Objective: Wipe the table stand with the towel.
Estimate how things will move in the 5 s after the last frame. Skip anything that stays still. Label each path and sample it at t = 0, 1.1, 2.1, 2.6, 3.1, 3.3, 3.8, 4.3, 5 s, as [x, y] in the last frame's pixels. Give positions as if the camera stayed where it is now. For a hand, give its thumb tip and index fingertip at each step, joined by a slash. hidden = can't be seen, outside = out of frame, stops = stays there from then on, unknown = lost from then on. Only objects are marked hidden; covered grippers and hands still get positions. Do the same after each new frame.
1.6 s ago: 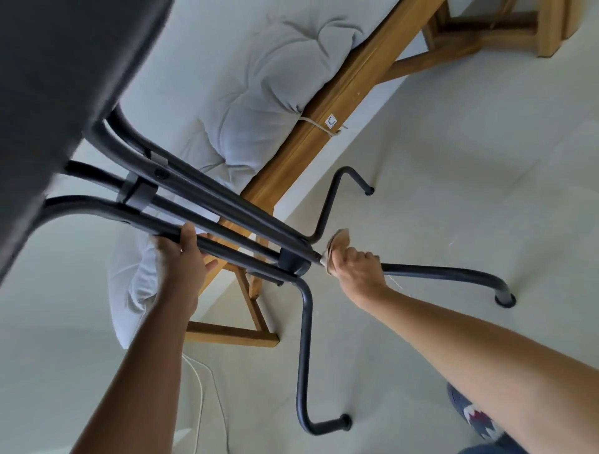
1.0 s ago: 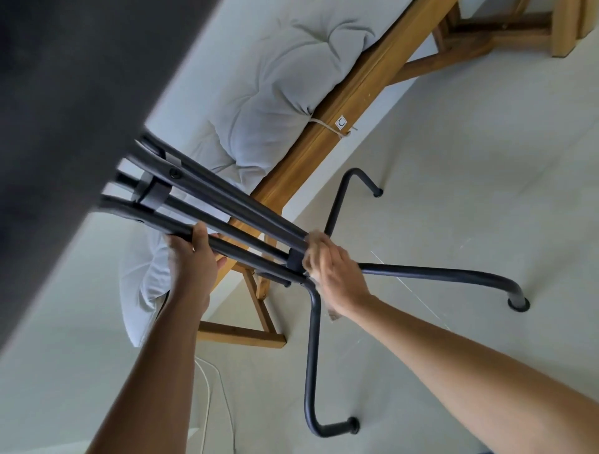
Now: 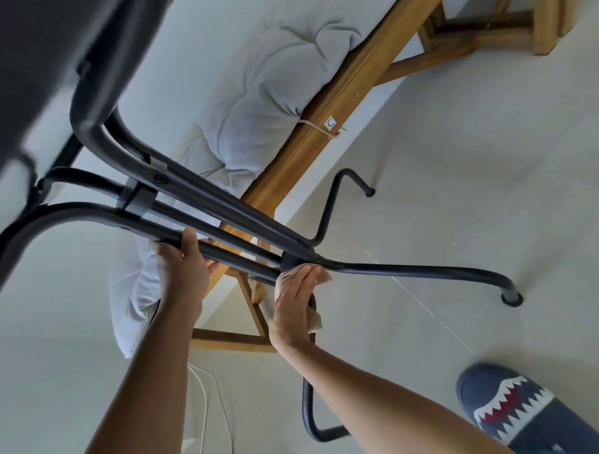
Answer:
beige towel: [301, 288] [195, 190] [324, 265] [411, 281] [436, 272] [426, 270] [450, 318] [172, 219] [249, 284]
left hand: [188, 229]/[178, 224] [189, 228]/[190, 227] [189, 231]/[181, 223] [231, 266]/[217, 256] [334, 368]/[308, 356] [332, 379]/[303, 366] [328, 407]/[299, 390] [327, 399]/[304, 386] [326, 398]/[297, 381]
right hand: [286, 307]/[323, 276] [191, 208]/[194, 171] [344, 268]/[327, 257] [382, 281]/[382, 262] [467, 288]/[466, 281] [451, 286]/[452, 280] [402, 292]/[399, 284] [190, 265]/[170, 238] [226, 259]/[208, 263]

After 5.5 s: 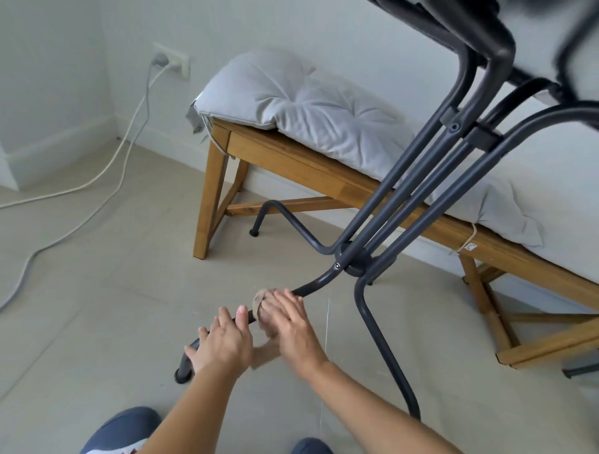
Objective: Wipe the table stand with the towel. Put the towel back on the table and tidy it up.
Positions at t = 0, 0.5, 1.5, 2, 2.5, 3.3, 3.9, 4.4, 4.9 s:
beige towel: [265, 323] [272, 318] [356, 270] [332, 308] [181, 414] outside hidden hidden hidden
left hand: [236, 312]/[235, 321] [235, 296]/[227, 301] [241, 311]/[239, 309] [191, 276]/[183, 302] outside outside unknown
right hand: [280, 320]/[266, 304] [286, 331]/[271, 296] [367, 269]/[353, 262] [340, 265]/[335, 245] [161, 353]/[177, 274] outside unknown

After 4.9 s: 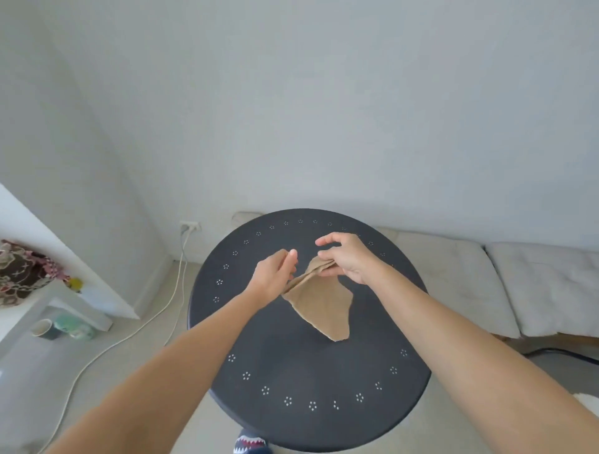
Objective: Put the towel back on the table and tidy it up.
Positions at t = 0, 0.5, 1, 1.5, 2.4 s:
beige towel: [321, 300] [311, 233] [311, 306] [306, 353] [310, 356]
left hand: [296, 255]/[296, 269] [284, 221]/[299, 220] [288, 343]/[291, 335] [286, 389]/[291, 386] [285, 382]/[302, 351]
right hand: [321, 257]/[317, 246] [340, 214]/[337, 211] [335, 347]/[330, 343] [334, 398]/[332, 400] [327, 382]/[328, 346]

